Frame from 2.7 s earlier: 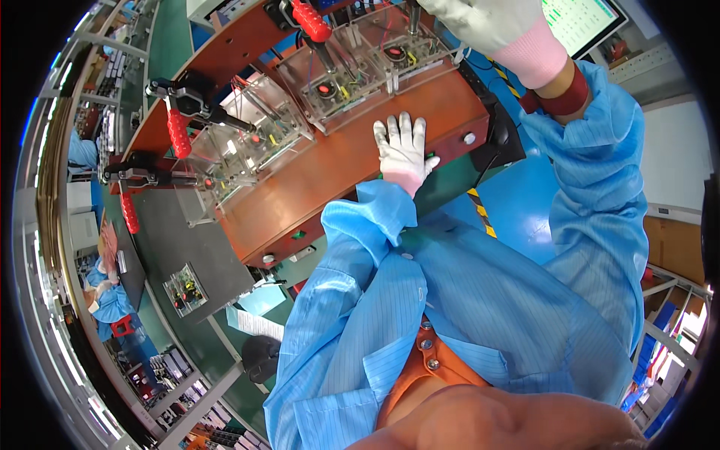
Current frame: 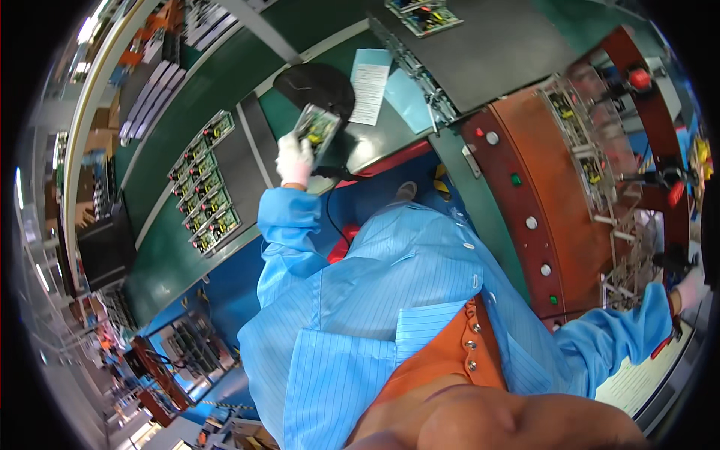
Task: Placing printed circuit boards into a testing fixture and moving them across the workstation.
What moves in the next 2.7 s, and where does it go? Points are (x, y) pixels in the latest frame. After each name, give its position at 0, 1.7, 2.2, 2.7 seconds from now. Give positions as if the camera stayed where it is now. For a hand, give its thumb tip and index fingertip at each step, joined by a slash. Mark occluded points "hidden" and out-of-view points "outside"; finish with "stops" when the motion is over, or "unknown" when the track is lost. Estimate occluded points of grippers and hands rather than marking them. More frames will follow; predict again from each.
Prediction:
green circuit board in metal frame: (316, 129) (214, 159) (222, 140) (222, 140)
left hand: (307, 142)/(301, 133) (232, 150)/(218, 152) (261, 88)/(246, 81) (418, 19)/(406, 16)

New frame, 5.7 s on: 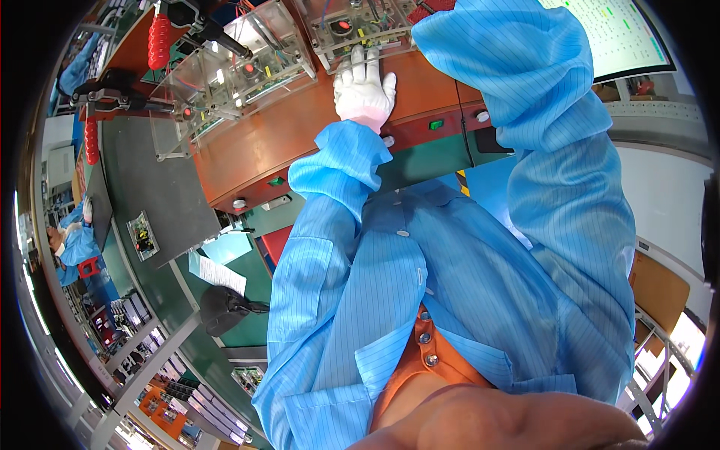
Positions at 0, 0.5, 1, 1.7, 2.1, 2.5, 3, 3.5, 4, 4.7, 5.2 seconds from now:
green circuit board in metal frame: (116, 273) (116, 273) (116, 273) (116, 273) (116, 273) (138, 257) (162, 237) (156, 251) (133, 230) (178, 193) (182, 192)

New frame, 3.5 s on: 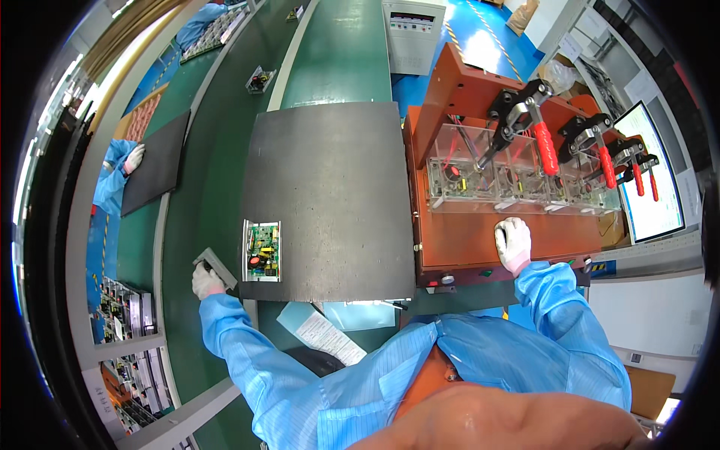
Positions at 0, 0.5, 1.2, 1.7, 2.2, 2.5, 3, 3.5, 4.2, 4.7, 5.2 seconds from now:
green circuit board in metal frame: (215, 269) (258, 234) (325, 228) (316, 228) (332, 234) (371, 241) stops
left hand: (213, 271)/(204, 261) (244, 240)/(232, 225) (325, 214)/(298, 214) (318, 218)/(300, 221) (334, 228)/(314, 239) (415, 235)/(402, 222) (480, 252)/(476, 233) (483, 254)/(478, 236) (480, 261)/(475, 241) (478, 265)/(475, 245) (477, 268)/(475, 247)
right hand: (498, 232)/(499, 227) (484, 227)/(485, 223) (478, 227)/(479, 224) unknown

